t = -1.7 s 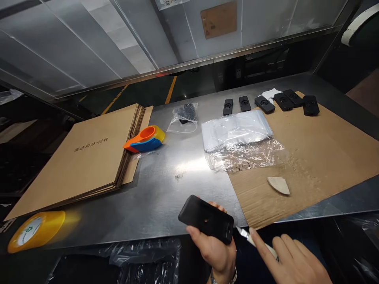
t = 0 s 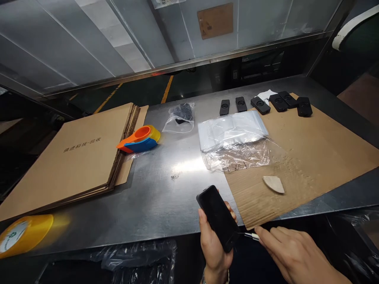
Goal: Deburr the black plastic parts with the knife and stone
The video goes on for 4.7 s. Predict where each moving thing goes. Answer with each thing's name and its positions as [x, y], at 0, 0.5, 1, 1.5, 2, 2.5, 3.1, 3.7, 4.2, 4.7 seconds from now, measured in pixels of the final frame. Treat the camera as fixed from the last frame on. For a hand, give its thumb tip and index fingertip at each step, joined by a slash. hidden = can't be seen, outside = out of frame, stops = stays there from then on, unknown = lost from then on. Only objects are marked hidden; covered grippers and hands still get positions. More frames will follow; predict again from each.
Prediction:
black plastic shell: [218, 218] [222, 217] [248, 223] [260, 249] [259, 251] [257, 241] [248, 233] [255, 242] [248, 227] hidden
slim utility knife: [266, 241] [265, 252] [255, 242] [272, 214] [275, 215] [273, 211] [271, 232] [281, 202] [301, 177] [307, 173]
left hand: [202, 206]/[217, 191] [209, 203]/[225, 193] [237, 205]/[250, 214] [248, 216]/[274, 246] [249, 220]/[277, 259] [243, 218]/[266, 233] [236, 213]/[257, 219] [240, 217]/[267, 231] [236, 207]/[258, 213] unknown
right hand: [272, 238]/[256, 234] [260, 253]/[258, 265] [248, 251]/[258, 251] [259, 216]/[255, 214] [260, 216]/[272, 224] [260, 209]/[264, 220] [263, 260]/[252, 223] [268, 190]/[268, 202] [290, 173]/[289, 167] [264, 189]/[256, 177]

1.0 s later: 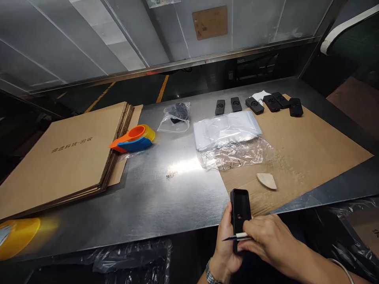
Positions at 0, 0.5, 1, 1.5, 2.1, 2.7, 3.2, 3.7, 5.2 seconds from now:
black plastic shell: [241, 219] [252, 243] [252, 245] [250, 235] [241, 228] [248, 236] [241, 223] hidden [245, 229]
slim utility knife: [248, 235] [261, 207] [264, 208] [263, 205] [261, 225] [271, 197] [292, 175] [294, 172] [294, 172]
left hand: [231, 202]/[243, 209] [241, 211]/[266, 239] [243, 215]/[268, 251] [236, 214]/[259, 227] [230, 209]/[250, 214] [234, 212]/[259, 226] [230, 203]/[251, 209] unknown
right hand: [241, 244]/[250, 244] [251, 211]/[248, 209] [253, 211]/[263, 218] [252, 204]/[256, 215] [255, 252]/[245, 218] [260, 186]/[261, 198] [282, 170]/[281, 165] [257, 185]/[249, 174] [243, 216]/[242, 215]

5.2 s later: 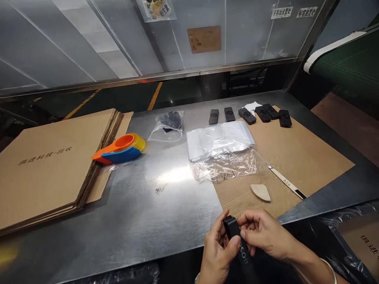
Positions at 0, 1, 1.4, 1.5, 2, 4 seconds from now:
black plastic shell: [240, 248] [237, 200] [238, 194] [238, 194] [238, 194] [249, 201]
clear plastic bag: [228, 166] [223, 167] [220, 167] [219, 167] [218, 169] [227, 176]
left hand: [238, 236]/[229, 211] [238, 186]/[231, 180] [226, 178]/[228, 181] [223, 176]/[226, 178] [229, 170]/[232, 165] [218, 194]/[219, 189]
right hand: [238, 235]/[236, 233] [241, 165]/[234, 164] [233, 167]/[231, 169] [232, 165]/[231, 168] [235, 169]/[237, 171] [262, 210]/[259, 214]

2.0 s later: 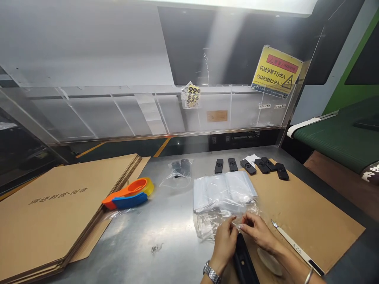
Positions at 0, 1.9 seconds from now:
black plastic shell: [244, 260] [258, 274]
clear plastic bag: [224, 223] [234, 234]
left hand: [234, 226]/[237, 219] [222, 259]/[224, 251]
right hand: [240, 225]/[242, 228] outside

